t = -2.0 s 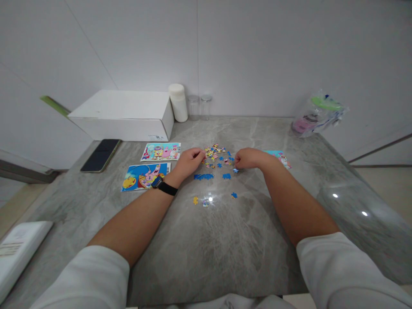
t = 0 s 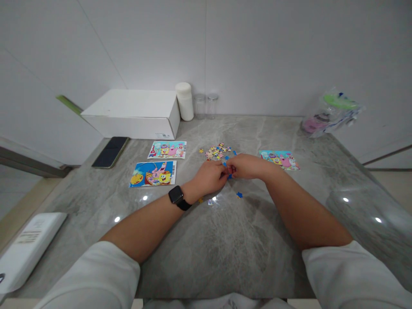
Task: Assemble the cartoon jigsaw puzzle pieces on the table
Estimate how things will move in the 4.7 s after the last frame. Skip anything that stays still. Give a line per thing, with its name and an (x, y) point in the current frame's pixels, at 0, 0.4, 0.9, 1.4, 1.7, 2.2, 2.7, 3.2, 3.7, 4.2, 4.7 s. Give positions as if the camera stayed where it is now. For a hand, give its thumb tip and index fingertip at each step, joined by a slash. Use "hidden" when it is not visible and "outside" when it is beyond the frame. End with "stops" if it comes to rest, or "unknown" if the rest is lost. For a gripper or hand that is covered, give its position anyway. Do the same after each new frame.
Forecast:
blue puzzle piece: (231, 174) (235, 168) (236, 169) (248, 172) (247, 171) (235, 174) (236, 168) (239, 167) (229, 174) (231, 171) (248, 168)
left hand: (226, 175)/(228, 176) (227, 175)/(227, 176) (215, 159)/(219, 159) (220, 163)/(222, 163) (226, 172)/(230, 172) (226, 174)/(234, 174) (231, 182)/(235, 176) (228, 180)/(233, 175) (227, 180)/(227, 174) (226, 179)/(226, 175) (228, 179)/(229, 173)
right hand: (234, 176)/(231, 176) (239, 171)/(235, 172) (241, 171)/(236, 172) (251, 170)/(245, 169) (250, 169)/(244, 168) (240, 173)/(235, 174) (243, 170)/(240, 172) (245, 169)/(240, 169) (232, 176)/(229, 174) (236, 173)/(233, 173) (249, 167)/(246, 168)

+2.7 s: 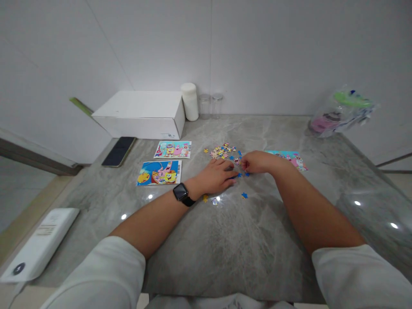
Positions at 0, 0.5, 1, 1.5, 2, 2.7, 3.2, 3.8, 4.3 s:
blue puzzle piece: (241, 168) (244, 167) (234, 174) (236, 171) (253, 168) (247, 173) stops
left hand: (236, 182)/(240, 176) (233, 180)/(238, 175) (232, 180)/(232, 174) (231, 179)/(231, 175) (233, 179)/(234, 173) (245, 194)/(249, 182) (246, 195)/(249, 184) (246, 198)/(248, 186) (246, 202)/(250, 187)
right hand: (248, 170)/(245, 172) (251, 169)/(245, 169) (237, 176)/(234, 174) (241, 173)/(238, 173) (255, 167)/(252, 168) (250, 176)/(245, 173) (250, 173)/(242, 172) (249, 175)/(244, 175) (249, 177)/(244, 176)

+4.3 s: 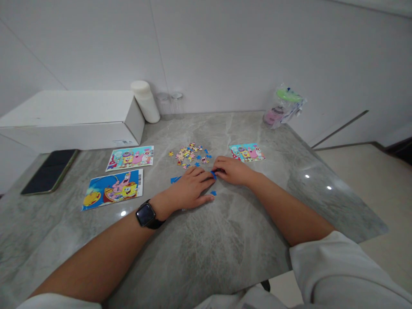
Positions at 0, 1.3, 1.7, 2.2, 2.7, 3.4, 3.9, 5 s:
left hand: (215, 199)/(217, 184) (187, 162)/(193, 157) (172, 148)/(174, 144) (167, 144)/(168, 141) (178, 156)/(179, 154) (168, 156)/(171, 157) (172, 156)/(174, 152) (171, 147)/(172, 152)
right hand: (217, 173)/(212, 174) (216, 182)/(211, 175) (216, 169)/(212, 164) (199, 129)/(193, 129) (189, 153)/(184, 153) (183, 158)/(181, 156) (182, 148)/(183, 150) (174, 149)/(178, 151)

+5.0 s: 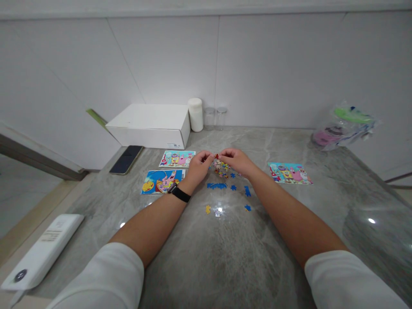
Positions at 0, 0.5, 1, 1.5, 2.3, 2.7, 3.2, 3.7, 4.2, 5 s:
red and white puzzle piece: (217, 156) (217, 155) (219, 156) (247, 149) (249, 184) (251, 185) (255, 189) (254, 187) (253, 188) (250, 188)
left hand: (213, 155)/(213, 159) (216, 157)/(215, 160) (218, 157)/(216, 162) (243, 174)/(245, 168) (251, 238)/(257, 234) (244, 239)/(253, 236) (253, 249)/(257, 228) (248, 242)/(250, 220) (246, 241)/(247, 221) (245, 242)/(247, 221)
right hand: (217, 157)/(219, 160) (215, 156)/(219, 159) (220, 155)/(221, 158) (249, 147)/(249, 150) (252, 185)/(251, 187) (253, 184)/(254, 188) (256, 188)/(256, 191) (256, 186)/(256, 188) (254, 187)/(257, 188) (250, 189)/(252, 189)

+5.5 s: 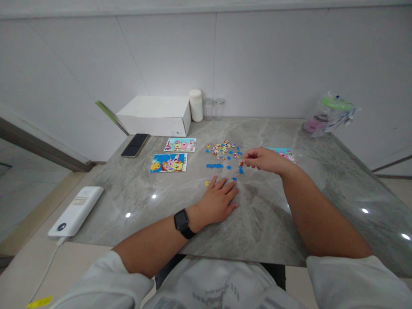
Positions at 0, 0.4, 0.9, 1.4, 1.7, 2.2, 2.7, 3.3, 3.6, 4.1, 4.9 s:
red and white puzzle piece: (242, 164) (241, 165) (240, 165) (239, 166) (238, 165) (238, 165) (237, 164) (238, 166) (236, 169) (227, 177) (228, 178)
right hand: (241, 164)/(244, 165) (240, 165)/(242, 167) (239, 165)/(241, 167) (238, 165)/(241, 167) (239, 165)/(241, 168) (237, 164)/(240, 167) (237, 162)/(240, 166) (237, 165)/(241, 168) (235, 167)/(237, 171) (227, 175)/(231, 179) (227, 178)/(232, 181)

